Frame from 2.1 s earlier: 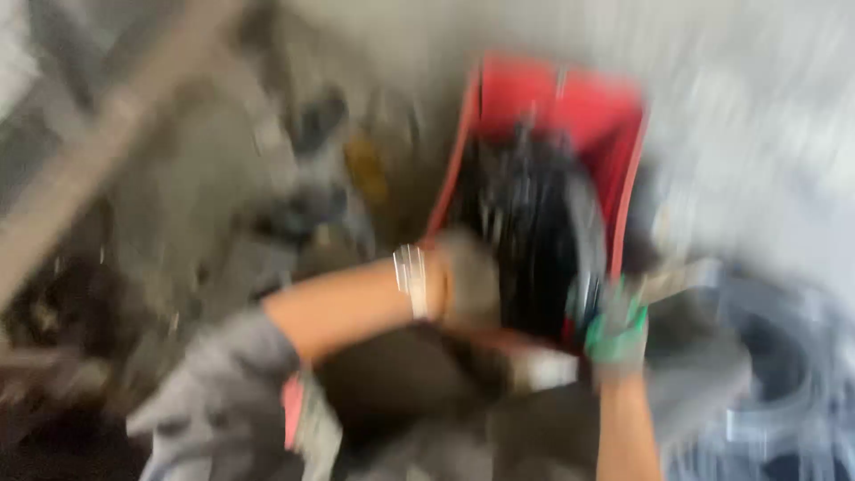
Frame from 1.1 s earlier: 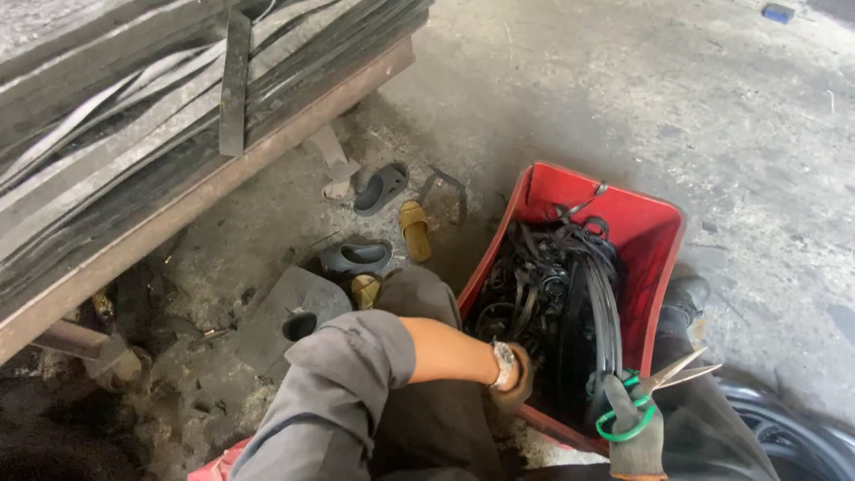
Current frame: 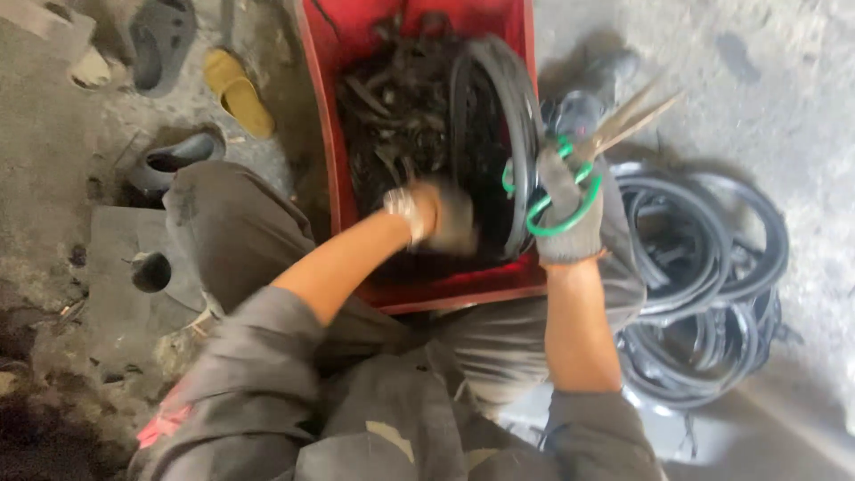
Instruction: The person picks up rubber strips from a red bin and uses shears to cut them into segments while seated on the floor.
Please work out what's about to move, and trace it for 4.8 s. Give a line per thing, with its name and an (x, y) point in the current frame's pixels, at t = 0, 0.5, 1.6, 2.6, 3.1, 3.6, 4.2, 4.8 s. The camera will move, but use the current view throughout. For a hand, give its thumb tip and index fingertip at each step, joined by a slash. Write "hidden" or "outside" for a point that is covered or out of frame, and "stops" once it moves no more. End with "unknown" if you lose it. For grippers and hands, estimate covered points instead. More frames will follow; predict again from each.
green-handled shears: (583, 155) (570, 146) (562, 216) (567, 221) (515, 232) (503, 229) (498, 226) (500, 215)
looped black rubber strips: (500, 140) (502, 103) (477, 74) (488, 88) (476, 74) (470, 85) (466, 92) (471, 101)
left hand: (470, 239)/(446, 232) (487, 84)/(527, 81) (459, 53)/(538, 51) (469, 58)/(541, 74) (443, 45)/(516, 74) (437, 51)/(501, 73) (439, 51)/(506, 77) (451, 64)/(509, 87)
right hand: (551, 154)/(536, 145) (544, 149)/(524, 141) (524, 201)/(530, 198) (551, 242)/(564, 223) (504, 258)/(522, 246) (490, 251)/(519, 236) (483, 245)/(515, 228) (485, 236)/(516, 223)

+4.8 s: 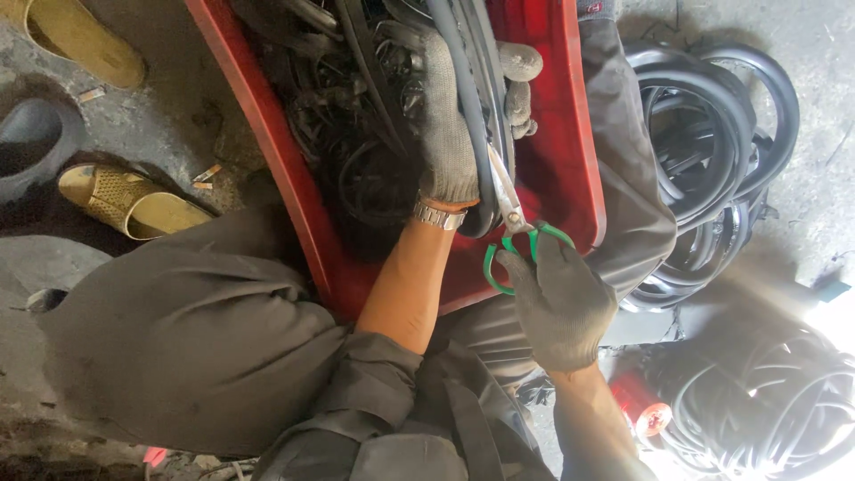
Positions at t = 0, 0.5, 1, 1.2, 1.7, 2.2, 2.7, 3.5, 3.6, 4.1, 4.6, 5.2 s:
green-handled shears: (517, 224) (519, 215) (525, 197) (526, 184) (576, 181) (527, 213) (526, 201) (546, 201) (551, 197) (540, 226) (552, 223) (555, 218)
looped black rubber strips: (468, 91) (473, 93) (484, 96) (488, 94) (508, 95) (461, 101) (505, 50) (512, 41) (514, 48) (515, 87) (520, 86) (522, 88)
left hand: (434, 46)/(516, 59) (445, 51)/(526, 71) (467, 62)/(528, 82) (473, 73)/(541, 104) (482, 90)/(531, 95) (403, 30)/(489, 3) (468, 13)/(569, 9) (495, 20)/(600, 20) (497, 20)/(604, 20) (499, 59)/(593, 54) (492, 53)/(598, 45) (494, 62)/(595, 62)
right hand: (502, 253)/(538, 232) (506, 249)/(542, 222) (513, 233)/(541, 216) (509, 220)/(543, 205) (563, 207)/(579, 190) (503, 248)/(526, 222) (510, 226)/(527, 204) (537, 213)/(535, 203) (539, 214)/(538, 204) (549, 215)/(541, 206) (543, 232)/(537, 230) (545, 233)/(538, 230)

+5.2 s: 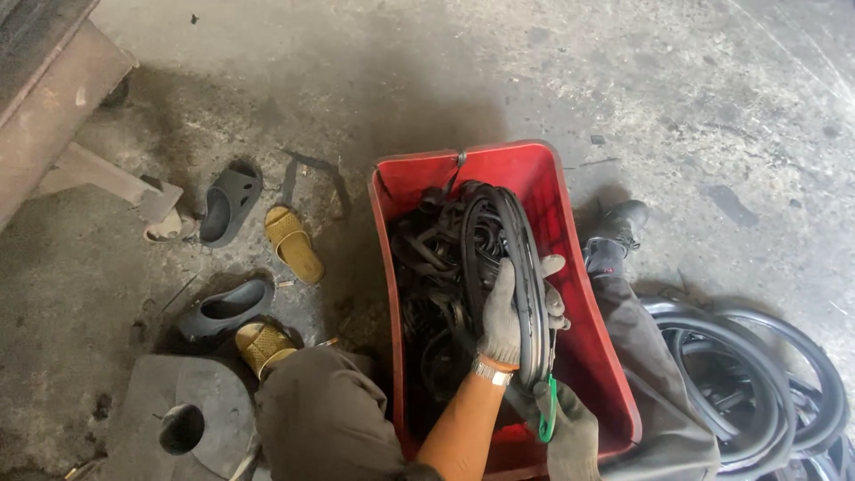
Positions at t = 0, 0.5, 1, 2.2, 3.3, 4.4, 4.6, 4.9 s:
green-handled shears: (550, 378) (561, 382) (553, 384) (518, 399) (512, 377) (511, 360) (526, 365) (532, 377)
looped black rubber strips: (518, 278) (519, 283) (514, 290) (469, 260) (488, 280) (506, 282) (496, 281) (494, 279)
left hand: (501, 263)/(559, 267) (494, 265)/(556, 262) (492, 267)/(550, 265) (448, 249)/(502, 246) (469, 250)/(516, 252) (485, 258)/(531, 265) (479, 254)/(529, 266) (471, 252)/(524, 260)
right hand: (544, 391)/(538, 390) (550, 393)/(545, 392) (541, 394)/(536, 396) (510, 424)/(525, 416) (503, 399)/(527, 390) (503, 383)/(525, 372) (521, 389)/(538, 373) (523, 404)/(544, 390)

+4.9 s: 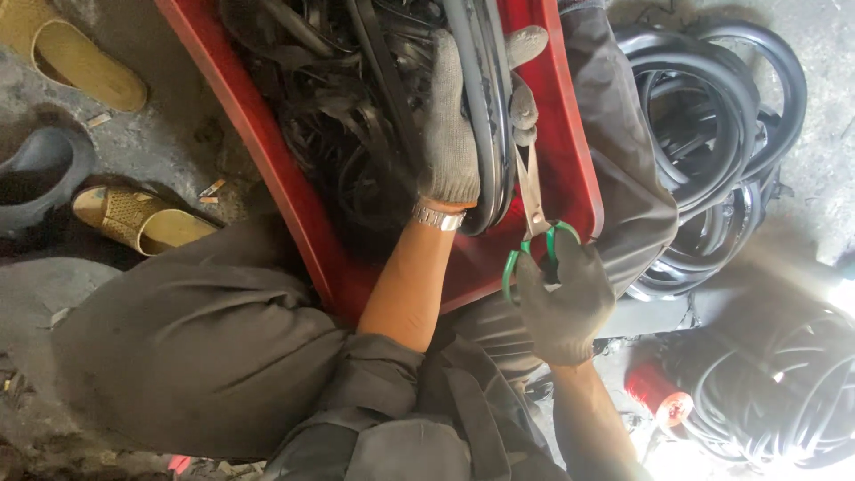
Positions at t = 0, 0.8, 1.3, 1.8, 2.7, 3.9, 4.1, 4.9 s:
green-handled shears: (537, 223) (513, 223) (509, 216) (508, 209) (512, 184) (528, 212) (530, 226) (507, 221)
left hand: (437, 44)/(536, 46) (440, 46)/(525, 41) (435, 45)/(522, 39) (434, 50)/(525, 40) (449, 63)/(533, 58) (431, 51)/(529, 43) (424, 64)/(550, 45) (441, 27)/(518, 32)
right hand: (522, 256)/(551, 239) (498, 250)/(532, 232) (496, 244)/(535, 219) (496, 239)/(533, 214) (499, 218)/(533, 209) (514, 239)/(519, 226) (512, 251)/(516, 236) (492, 247)/(520, 237)

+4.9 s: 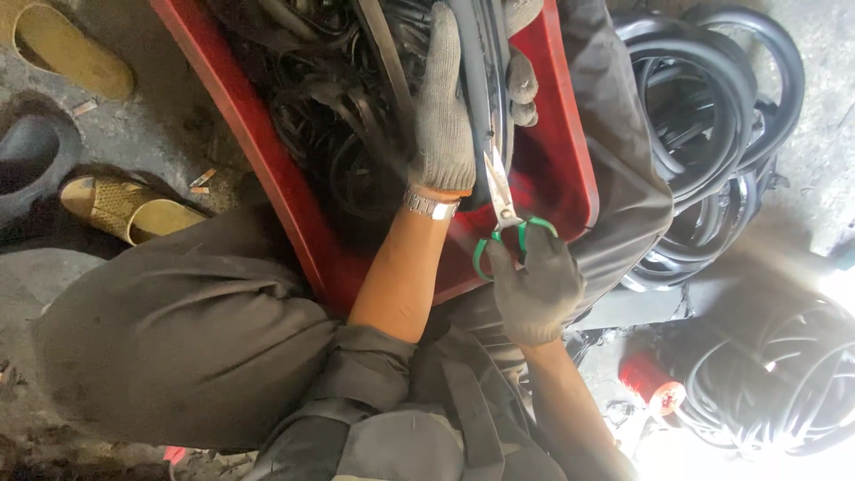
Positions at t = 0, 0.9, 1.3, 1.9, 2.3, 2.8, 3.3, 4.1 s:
green-handled shears: (506, 216) (516, 214) (515, 208) (515, 202) (525, 187) (548, 207) (521, 211) (524, 205)
looped black rubber strips: (481, 77) (485, 79) (490, 73) (494, 72) (506, 72) (503, 73) (496, 69) (503, 70)
left hand: (440, 15)/(520, 21) (444, 6)/(521, 36) (448, 11)/(535, 7) (452, 13)/(538, 1) (467, 13)/(553, 17) (467, 17)/(557, 37) (451, 5)/(535, 45) (465, 7)/(546, 52)
right hand: (491, 242)/(519, 233) (502, 241)/(527, 226) (499, 232)/(531, 216) (500, 226)/(533, 208) (509, 212)/(537, 206) (542, 235)/(562, 218) (509, 244)/(534, 234) (502, 231)/(537, 217)

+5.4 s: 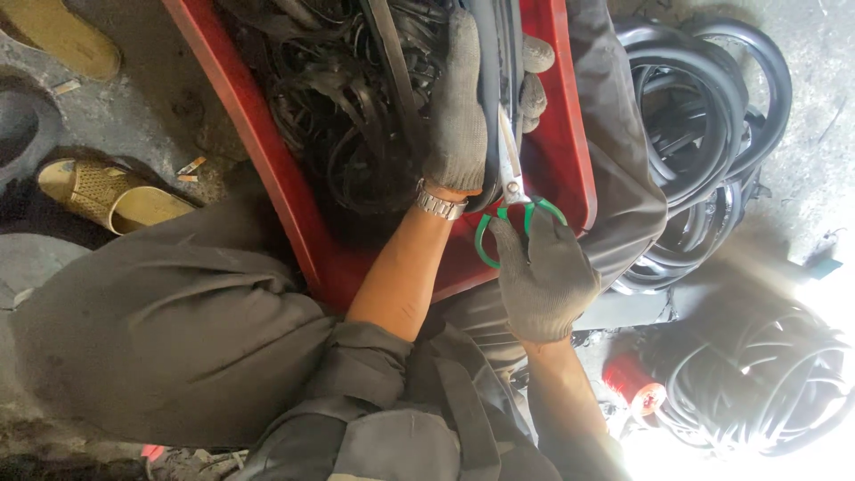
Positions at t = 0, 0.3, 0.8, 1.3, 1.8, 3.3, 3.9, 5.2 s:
green-handled shears: (513, 191) (516, 185) (511, 171) (520, 147) (520, 130) (652, 58) (527, 189) (507, 200)
looped black rubber strips: (497, 75) (498, 73) (488, 73) (486, 75) (483, 76) (475, 72) (447, 89) (477, 67)
left hand: (456, 19)/(532, 56) (460, 15)/(520, 42) (449, 31)/(521, 65) (456, 43)/(512, 67) (456, 43)/(516, 66) (439, 49)/(508, 89) (395, 5)/outside outside
right hand: (493, 222)/(530, 203) (498, 215)/(532, 194) (497, 207)/(528, 191) (504, 191)/(539, 168) (505, 176)/(538, 161) (619, 52)/(586, 73) (483, 220)/(494, 208) (493, 227)/(515, 205)

